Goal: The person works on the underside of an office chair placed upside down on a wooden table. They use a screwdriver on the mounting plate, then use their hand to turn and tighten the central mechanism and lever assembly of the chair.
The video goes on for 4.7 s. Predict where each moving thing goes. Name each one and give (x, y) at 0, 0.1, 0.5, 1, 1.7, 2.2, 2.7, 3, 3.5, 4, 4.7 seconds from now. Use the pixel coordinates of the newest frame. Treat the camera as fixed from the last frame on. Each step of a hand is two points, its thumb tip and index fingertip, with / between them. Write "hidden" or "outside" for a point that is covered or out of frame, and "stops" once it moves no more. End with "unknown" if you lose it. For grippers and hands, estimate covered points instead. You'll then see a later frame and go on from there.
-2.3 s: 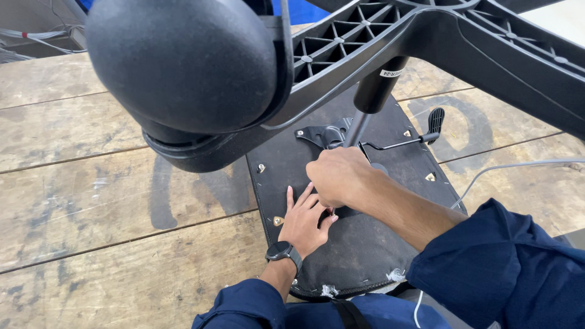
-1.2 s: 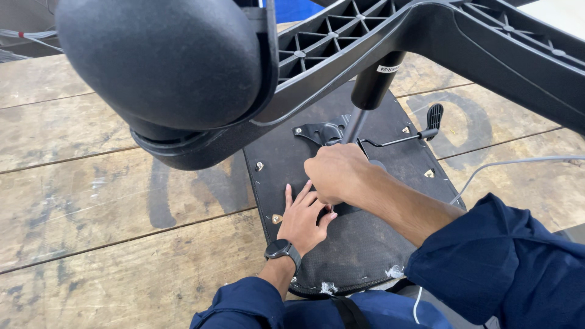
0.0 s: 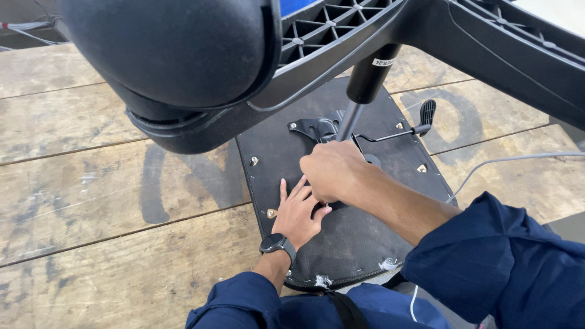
left hand: (328, 209)/(324, 204) (329, 208)/(327, 199) (328, 209)/(324, 203) (325, 207)/(321, 204) (324, 210)/(321, 205) (328, 208)/(325, 200) (328, 211)/(324, 205) (328, 209)/(325, 199) (329, 209)/(324, 197) (326, 211)/(325, 199) (328, 208)/(327, 190)
right hand: (328, 190)/(326, 181) (329, 191)/(329, 184) (328, 191)/(331, 178) (325, 192)/(329, 175) (324, 199)/(320, 186) (321, 195)/(315, 182) (314, 191)/(309, 182) (312, 186)/(312, 181) (311, 179)/(316, 173) (309, 181)/(314, 177) (318, 186)/(321, 182)

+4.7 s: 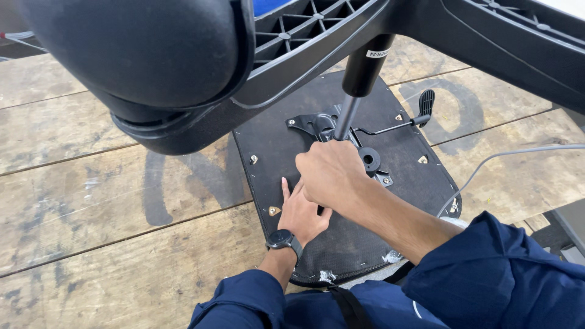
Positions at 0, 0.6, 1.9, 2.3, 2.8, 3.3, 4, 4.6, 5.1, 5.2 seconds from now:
right hand: (318, 183)/(321, 179) (320, 180)/(323, 177) (310, 173)/(319, 168) (318, 175)/(323, 173) (320, 183)/(324, 179) (325, 197)/(322, 192) (333, 193)/(333, 188) (329, 186)/(332, 184) (323, 184)/(329, 181) (325, 184)/(329, 181)

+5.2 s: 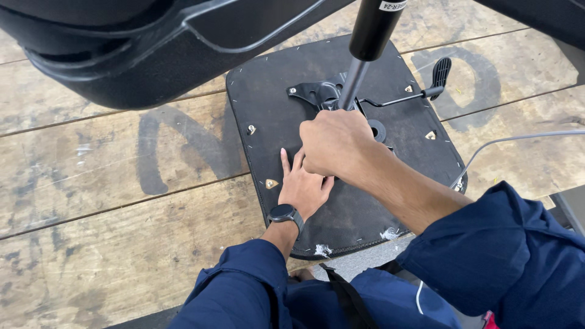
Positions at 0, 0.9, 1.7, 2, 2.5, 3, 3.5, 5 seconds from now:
black-handled screwdriver: hidden hidden hidden (327, 174) (335, 166) (344, 159) (330, 171) (351, 168)
left hand: (330, 178)/(328, 168) (329, 180)/(329, 167) (331, 180)/(328, 172) (330, 180)/(331, 174) (331, 180)/(329, 173) (331, 179)/(328, 176) (331, 180)/(324, 177) (343, 181)/(328, 153)
right hand: (324, 158)/(328, 156) (320, 157)/(325, 154) (320, 153)/(326, 148) (323, 156)/(326, 149) (325, 156)/(324, 148) (336, 151)/(356, 158) (341, 160)/(347, 151) (342, 159)/(353, 164)

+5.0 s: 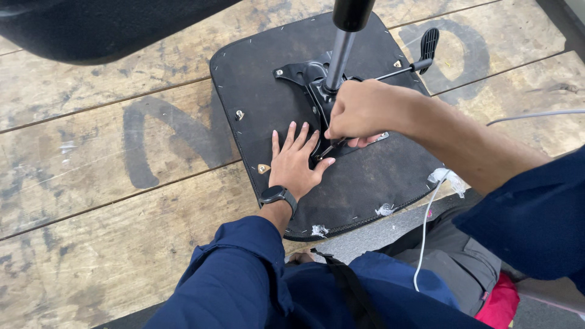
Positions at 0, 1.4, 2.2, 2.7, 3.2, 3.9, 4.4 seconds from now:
black-handled screwdriver: (338, 142) hidden (325, 150) (330, 147) (340, 151) (355, 156) (328, 154)
right hand: (329, 134)/(340, 138) (321, 146)/(322, 136) (335, 149)/(356, 157) (347, 148)/(347, 144) (335, 157)/(336, 147) (347, 157)/(364, 167) (345, 156)/(357, 158)

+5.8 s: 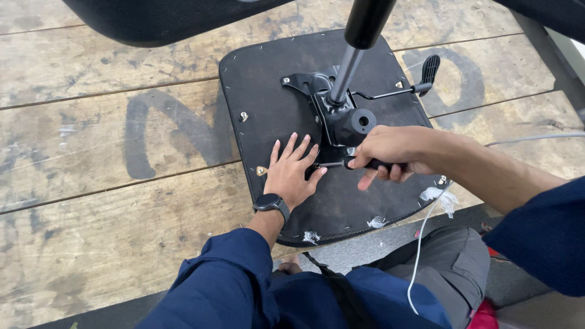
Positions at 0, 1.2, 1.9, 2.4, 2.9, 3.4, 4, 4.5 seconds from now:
black-handled screwdriver: (356, 163) (330, 170) (352, 172) (346, 168) (333, 165) (320, 161) (341, 156) (334, 166)
right hand: (354, 164)/(362, 168) (356, 196)/(347, 177) (354, 177)/(351, 171) (358, 176)/(352, 169) (340, 176)/(337, 165) (338, 161)/(343, 157) (340, 157)/(333, 156) (353, 169)/(351, 165)

